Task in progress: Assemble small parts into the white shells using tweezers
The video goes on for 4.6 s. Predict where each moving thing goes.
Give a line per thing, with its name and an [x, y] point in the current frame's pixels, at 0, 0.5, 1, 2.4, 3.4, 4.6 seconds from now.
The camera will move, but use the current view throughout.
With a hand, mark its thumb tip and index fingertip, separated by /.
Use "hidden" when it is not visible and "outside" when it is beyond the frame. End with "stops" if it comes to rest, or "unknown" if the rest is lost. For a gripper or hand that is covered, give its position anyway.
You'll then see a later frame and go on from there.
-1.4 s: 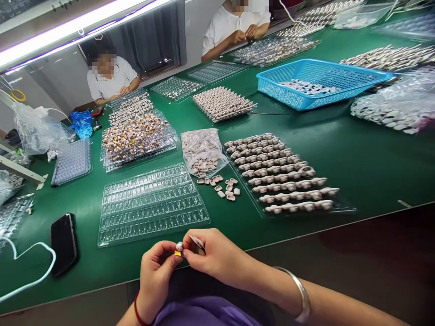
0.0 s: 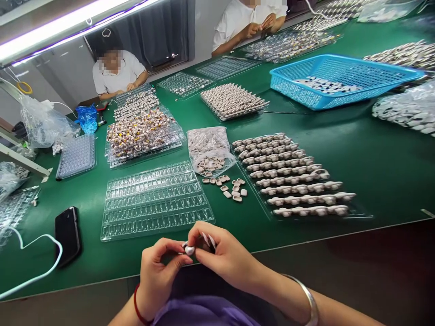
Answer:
white earbud shell assembly: [188, 249] [187, 249] [176, 242] [180, 244] [180, 244] [190, 275]
white-tipped tweezers: [209, 242] [210, 247] [203, 228] [200, 247] [198, 243] [215, 307]
left hand: [191, 257]/[186, 254] [184, 252]/[186, 242] [175, 243]/[180, 239] [176, 245]/[180, 241] [176, 244]/[180, 241] [190, 271]/[182, 253]
right hand: [195, 251]/[193, 253] [190, 249]/[190, 252] [203, 239]/[186, 220] [196, 250]/[190, 250] [199, 251]/[191, 248] [199, 266]/[189, 270]

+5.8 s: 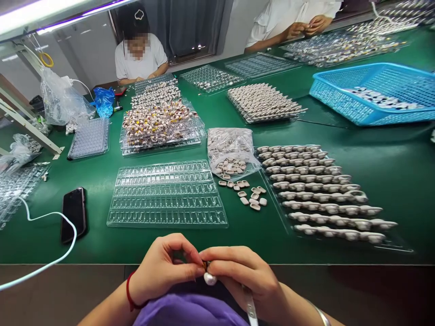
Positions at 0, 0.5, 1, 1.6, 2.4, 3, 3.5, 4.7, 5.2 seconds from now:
white earbud shell assembly: [209, 275] [206, 270] [185, 244] [188, 246] [186, 243] [188, 242] [184, 242] stops
white-tipped tweezers: [249, 303] [249, 299] [216, 253] [208, 250] [202, 249] [254, 193] [259, 186] [248, 193] [233, 193]
left hand: [209, 272]/[198, 263] [214, 277]/[199, 253] [190, 248]/[184, 244] [190, 251]/[186, 247] [190, 246]/[185, 242] [189, 245]/[183, 243] [186, 244]/[181, 244] stops
right hand: [217, 268]/[207, 274] [211, 269]/[206, 265] [221, 259]/[202, 240] [217, 257]/[201, 238] [219, 257]/[200, 242] [266, 197]/[253, 189] [260, 192]/[242, 179] [246, 201]/[242, 196] [239, 198]/[225, 193]

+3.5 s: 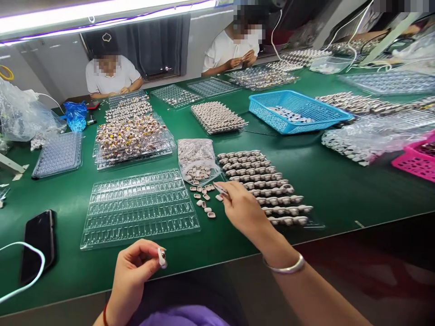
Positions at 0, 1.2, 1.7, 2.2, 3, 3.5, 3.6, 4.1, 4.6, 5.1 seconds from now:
white earbud shell assembly: [162, 257] [162, 260] [160, 259] [160, 259] [160, 258] [160, 260] [160, 259] [167, 261] [174, 268] [180, 259]
white-tipped tweezers: [223, 192] [216, 199] [205, 201] [199, 202] [206, 206] [217, 210] [218, 214] [220, 235] [208, 264] [211, 258]
small beige cover piece: hidden hidden hidden hidden [211, 215] [211, 216] [210, 216] [200, 233] [179, 266] [178, 262]
left hand: [164, 259]/[159, 260] [162, 260]/[158, 261] [162, 260]/[157, 261] [161, 260]/[157, 261] [161, 260]/[157, 261] [161, 259]/[157, 260] [163, 261]/[158, 261] [171, 265]/[164, 260] [179, 270]/[171, 262] [180, 270]/[174, 257]
right hand: [225, 197]/[210, 187] [215, 206]/[212, 202] [210, 204]/[198, 201] [203, 203]/[194, 206] [211, 213]/[202, 210] [215, 211]/[208, 215] [213, 216]/[208, 219] [202, 233]/[196, 235] [179, 268]/[178, 266] [180, 263]/[178, 262]

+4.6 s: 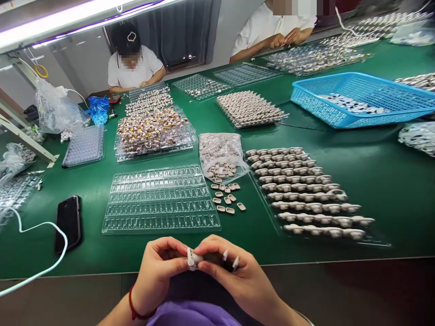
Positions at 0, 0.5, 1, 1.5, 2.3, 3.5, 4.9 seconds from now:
white earbud shell assembly: [192, 260] [198, 252] [199, 253] [199, 255] [202, 262] [201, 262] [209, 277]
white-tipped tweezers: [229, 262] [233, 256] [232, 257] [232, 257] [240, 266] [237, 271] [239, 268]
small beige cover piece: [197, 259] [196, 255] [196, 256] [196, 258] [199, 266] [198, 266] [201, 283]
left hand: [197, 263]/[188, 254] [198, 263]/[192, 250] [199, 263]/[192, 252] [199, 265]/[193, 256] [200, 271]/[195, 264] [200, 271]/[196, 265] [205, 285]/[206, 284]
right hand: [197, 261]/[196, 259] [198, 257]/[195, 255] [199, 258]/[196, 254] [199, 261]/[196, 259] [199, 267]/[195, 271] [200, 269]/[197, 271] [202, 282]/[210, 287]

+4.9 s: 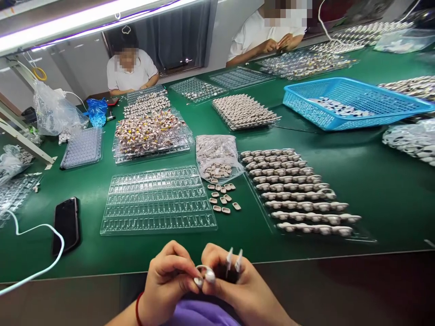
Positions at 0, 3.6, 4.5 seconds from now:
white-tipped tweezers: [233, 265] [169, 213] [158, 185]
bluish translucent plastic tray: [82, 148] [60, 146] [106, 155]
left hand: [201, 283]/[202, 282] [83, 172]/[89, 175] [135, 184]/[135, 193]
right hand: [198, 280]/[206, 285] [151, 215]/[151, 212] [139, 197]/[142, 186]

